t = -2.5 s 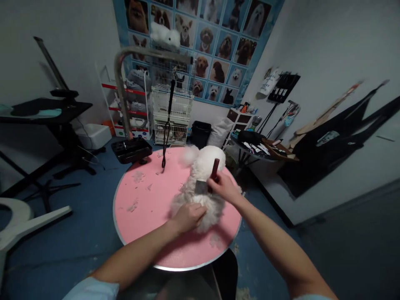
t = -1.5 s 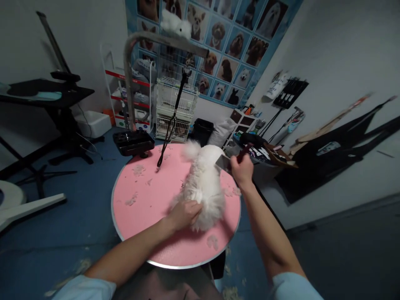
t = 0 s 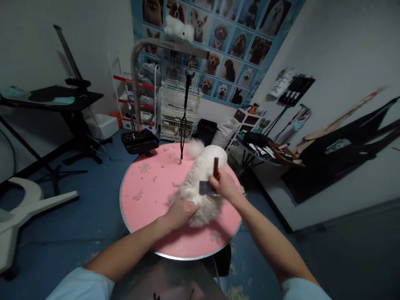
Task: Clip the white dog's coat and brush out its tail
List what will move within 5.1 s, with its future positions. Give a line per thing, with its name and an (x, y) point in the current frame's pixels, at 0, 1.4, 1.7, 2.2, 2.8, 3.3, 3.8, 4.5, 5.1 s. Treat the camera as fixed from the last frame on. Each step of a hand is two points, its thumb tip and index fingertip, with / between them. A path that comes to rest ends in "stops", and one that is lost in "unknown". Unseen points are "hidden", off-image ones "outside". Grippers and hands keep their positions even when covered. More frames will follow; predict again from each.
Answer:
slicker brush with dark red handle: (211, 180) (212, 183) (206, 182) (212, 185) (220, 189) (229, 186) (229, 183) (210, 189) (210, 178)
fluffy white dog: (201, 179) (200, 172) (200, 171) (200, 172) (202, 175) stops
left hand: (190, 211)/(196, 211) (192, 195)/(193, 178) (189, 196)/(192, 179) (191, 196)/(193, 181) (190, 197)/(192, 185) (195, 204)/(193, 186) (197, 204)/(197, 189) (196, 205)/(195, 202) (198, 203)/(194, 190)
right hand: (221, 169)/(223, 170) (216, 184)/(217, 183) (214, 179)/(215, 178) (211, 185)/(213, 184) (223, 187)/(224, 187) (217, 188)/(219, 187) (221, 188)/(223, 186) (217, 184)/(218, 182) (213, 181)/(215, 179)

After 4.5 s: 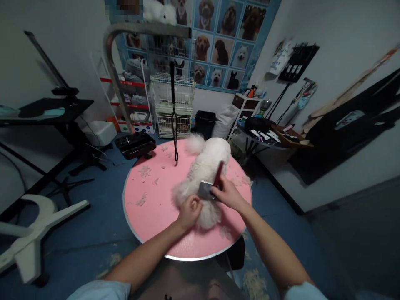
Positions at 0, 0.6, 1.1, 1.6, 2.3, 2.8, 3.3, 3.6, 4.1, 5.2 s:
slicker brush with dark red handle: (213, 185) (212, 174) (211, 181) (233, 169) (211, 180) (214, 184) (235, 191) (244, 195) (232, 201) (257, 219)
fluffy white dog: (204, 172) (203, 172) (202, 173) (203, 175) (202, 172) (196, 171) (176, 158) (169, 158) (173, 162) (184, 155)
left hand: (201, 203)/(201, 199) (203, 200)/(197, 188) (202, 202)/(206, 204) (204, 205)/(207, 208) (200, 202)/(203, 205) (176, 187)/(178, 191) (183, 170)/(182, 173) (209, 166)/(209, 168) (189, 175)/(188, 185) (237, 194)/(235, 189)
right hand: (220, 179)/(222, 176) (216, 176)/(218, 174) (217, 176)/(219, 174) (222, 174)/(225, 172) (217, 180)/(218, 176) (212, 180)/(213, 180) (235, 189)/(236, 189) (243, 190)/(242, 192) (228, 199)/(229, 200) (256, 217)/(259, 214)

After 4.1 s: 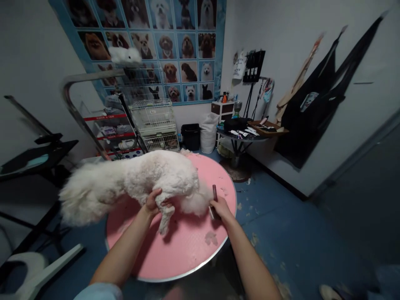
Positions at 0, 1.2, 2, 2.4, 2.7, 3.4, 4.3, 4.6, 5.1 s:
slicker brush with dark red handle: (214, 203) (234, 214) (228, 193) (231, 209) (259, 208) (219, 191) (225, 135) (214, 134) (172, 152)
fluffy white dog: (144, 179) (153, 169) (153, 170) (163, 167) (169, 171) (171, 168) (181, 155) (185, 155) (188, 149)
left hand: (163, 188)/(164, 198) (209, 194)/(210, 190) (191, 193)/(196, 198) (204, 187)/(210, 188) (205, 193)/(205, 191) (202, 206)/(203, 204) (192, 206)/(193, 213) (187, 205)/(189, 211) (182, 201)/(184, 209)
right hand: (210, 202)/(211, 203) (231, 213)/(235, 208) (220, 192)/(220, 193) (223, 199)/(227, 208) (244, 203)/(252, 200) (227, 174)/(230, 170) (212, 144)/(214, 146) (202, 143)/(203, 145) (172, 153)/(173, 152)

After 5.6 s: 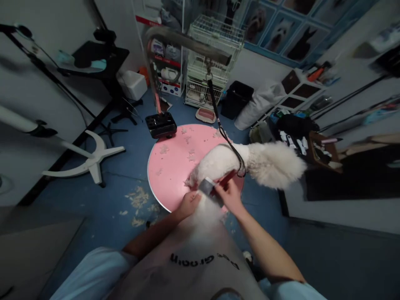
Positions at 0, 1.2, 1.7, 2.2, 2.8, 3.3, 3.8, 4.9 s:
slicker brush with dark red handle: (217, 185) (227, 201) (247, 188) (223, 179) (243, 173) (238, 178) (220, 195) (227, 187)
left hand: (201, 194)/(198, 201) (206, 197)/(198, 202) (205, 201)/(201, 203) (203, 200)/(200, 196) (202, 200)/(199, 197) (201, 202)/(200, 196) (203, 205)/(203, 196) (201, 206)/(203, 198)
right hand: (227, 179)/(229, 176) (241, 198)/(246, 199) (241, 182)/(244, 180) (221, 178)/(222, 172) (234, 174)/(237, 171) (236, 177)/(238, 176) (231, 189)/(233, 187) (238, 182)/(240, 179)

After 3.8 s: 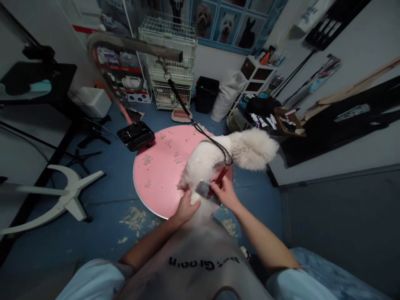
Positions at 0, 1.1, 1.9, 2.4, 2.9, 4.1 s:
slicker brush with dark red handle: (212, 186) (217, 177) (236, 155) (207, 176) (214, 175) (211, 168)
right hand: (220, 178)/(222, 175) (225, 168)/(226, 166) (229, 158)/(230, 159) (210, 172)/(212, 169) (213, 171)/(215, 166) (208, 164)/(210, 160)

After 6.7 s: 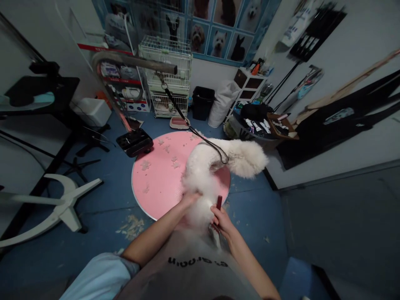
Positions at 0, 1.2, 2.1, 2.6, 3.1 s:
slicker brush with dark red handle: (217, 218) (233, 224) (214, 215) (204, 175) hidden
left hand: (205, 193)/(205, 194) (208, 180)/(207, 182) unknown
right hand: (210, 206)/(213, 210) (229, 208)/(228, 207) (206, 206)/(207, 212) (207, 172)/(211, 171) unknown

